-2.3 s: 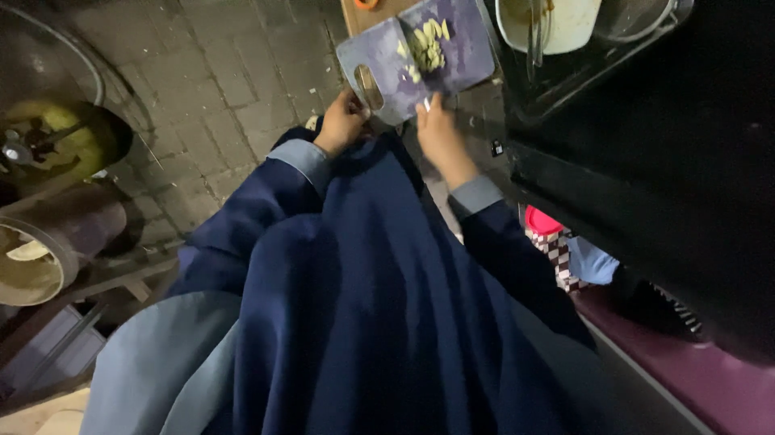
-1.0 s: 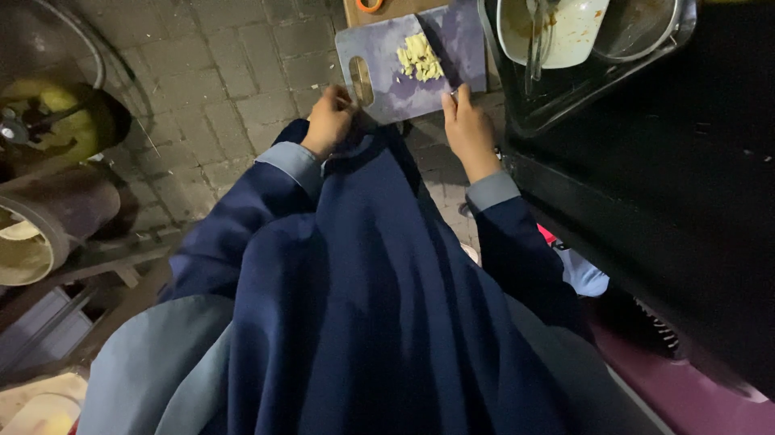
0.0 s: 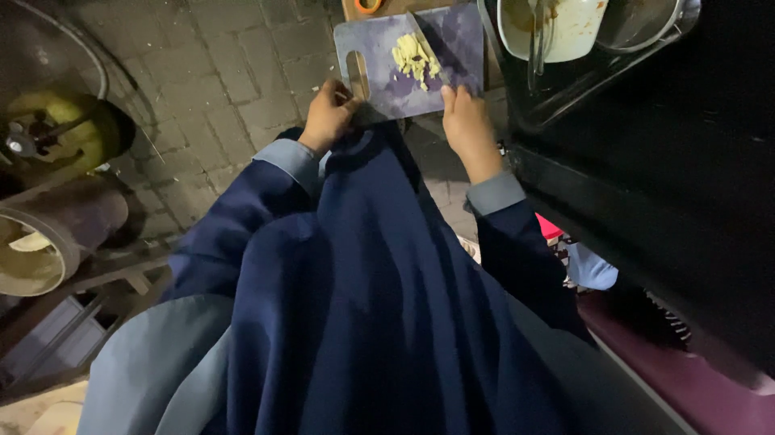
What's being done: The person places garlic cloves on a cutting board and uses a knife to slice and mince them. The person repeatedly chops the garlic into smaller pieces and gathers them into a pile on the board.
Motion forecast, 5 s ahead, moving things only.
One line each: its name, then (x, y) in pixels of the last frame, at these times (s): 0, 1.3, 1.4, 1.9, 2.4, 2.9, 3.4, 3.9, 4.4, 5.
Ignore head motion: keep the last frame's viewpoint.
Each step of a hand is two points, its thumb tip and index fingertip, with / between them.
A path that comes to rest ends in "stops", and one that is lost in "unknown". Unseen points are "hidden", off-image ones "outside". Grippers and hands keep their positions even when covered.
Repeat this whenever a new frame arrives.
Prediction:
kitchen knife: (430, 54) (424, 49) (427, 47) (422, 59) (424, 60) (422, 57) (424, 59) (423, 57) (398, 69) (459, 55)
left hand: (357, 99)/(349, 91) (358, 99)/(351, 85) (357, 98)/(352, 85) (358, 101)/(351, 87) (357, 104)/(351, 89) (362, 102)/(356, 86) (365, 102)/(355, 89) (368, 99)/(359, 74) (368, 97)/(357, 87) (365, 98)/(358, 85)
right hand: (445, 86)/(450, 101) (432, 84)/(436, 101) (439, 81)/(447, 96) (424, 93)/(429, 105) (429, 93)/(426, 105) (433, 88)/(435, 104) (438, 93)/(442, 110) (429, 96)/(426, 110) (403, 103)/(405, 113) (460, 89)/(469, 86)

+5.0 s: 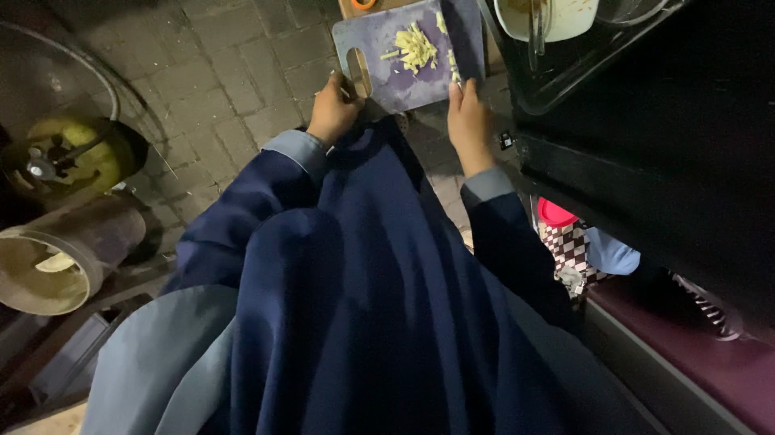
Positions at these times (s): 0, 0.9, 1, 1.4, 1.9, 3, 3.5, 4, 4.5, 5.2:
kitchen knife: (449, 51) (421, 52) (416, 59) (412, 56) (417, 50) (409, 54) (405, 56) (403, 55) (404, 62) (386, 73)
right hand: (452, 84)/(462, 81) (429, 88)/(424, 99) (424, 91)/(420, 98) (420, 91)/(418, 97) (428, 83)/(429, 96) (411, 94)/(420, 96) (408, 94)/(416, 103) (405, 92)/(413, 105) (403, 101)/(414, 95) (393, 110)/(400, 111)

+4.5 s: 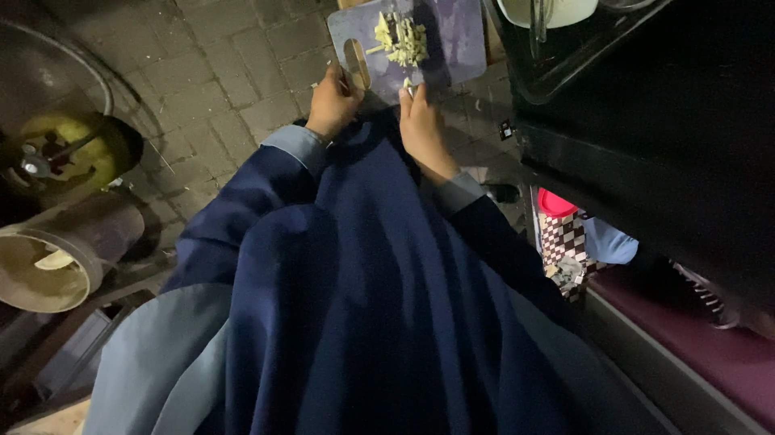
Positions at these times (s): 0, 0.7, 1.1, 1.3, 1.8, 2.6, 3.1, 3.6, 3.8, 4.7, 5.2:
kitchen knife: (402, 51) (383, 63) (436, 44) (423, 49) (425, 51) (418, 41) (411, 40) (422, 35) (417, 44) (413, 38) (411, 35)
right hand: (401, 91)/(412, 85) (391, 100)/(399, 101) (443, 77)/(454, 68) (441, 80)/(455, 74) (438, 85)/(438, 106) (428, 77)/(421, 105) (419, 77)/(416, 90) (433, 70)/(435, 81) (425, 74)/(425, 87) (421, 72)/(421, 94) (422, 65)/(432, 65)

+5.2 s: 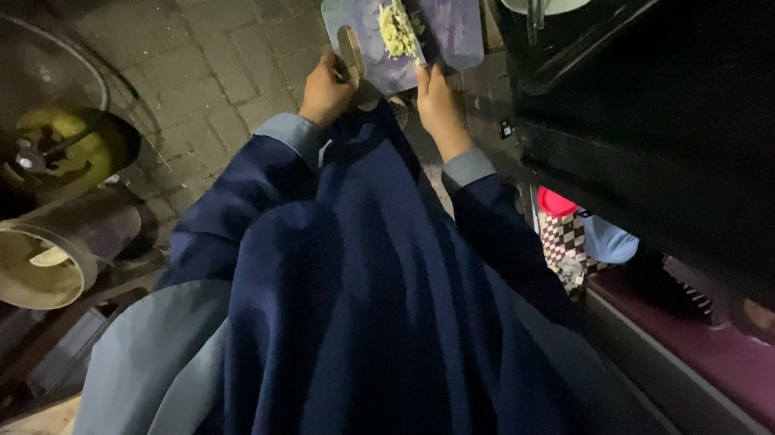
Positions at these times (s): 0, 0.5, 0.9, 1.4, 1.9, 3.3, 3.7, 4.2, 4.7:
kitchen knife: (411, 34) (412, 36) (403, 36) (395, 40) (410, 38) (409, 31) (407, 38) (404, 31) (408, 36)
right hand: (422, 63)/(431, 64) (423, 69)/(426, 81) (411, 73)/(406, 96) (397, 73)/(401, 86) (420, 72)/(423, 89) (418, 63)/(419, 82) (410, 73)/(413, 87) (407, 68)/(414, 81) (412, 72)/(420, 81)

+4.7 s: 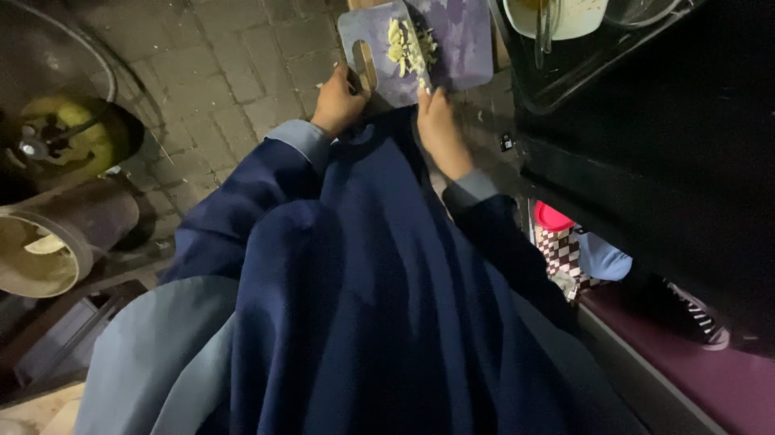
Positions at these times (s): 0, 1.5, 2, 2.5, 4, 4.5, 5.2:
kitchen knife: (417, 54) (431, 62) (437, 58) (429, 57) (422, 56) (424, 64) (429, 58)
right hand: (419, 89)/(426, 98) (447, 93)/(460, 88) (444, 94)/(436, 109) (436, 91)/(437, 98) (428, 90)/(429, 103) (429, 99)/(437, 103) (434, 90)/(433, 106)

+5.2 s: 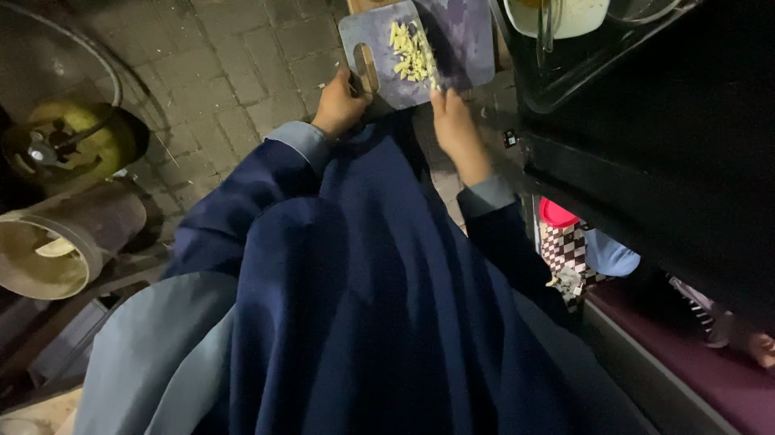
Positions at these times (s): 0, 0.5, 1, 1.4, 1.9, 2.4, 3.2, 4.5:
right hand: (433, 88)/(432, 104) (425, 93)/(421, 104) (425, 87)/(427, 100) (424, 89)/(422, 104) (419, 99)/(426, 102) (421, 97)/(424, 113) (435, 91)/(451, 86) (434, 105)/(447, 97)

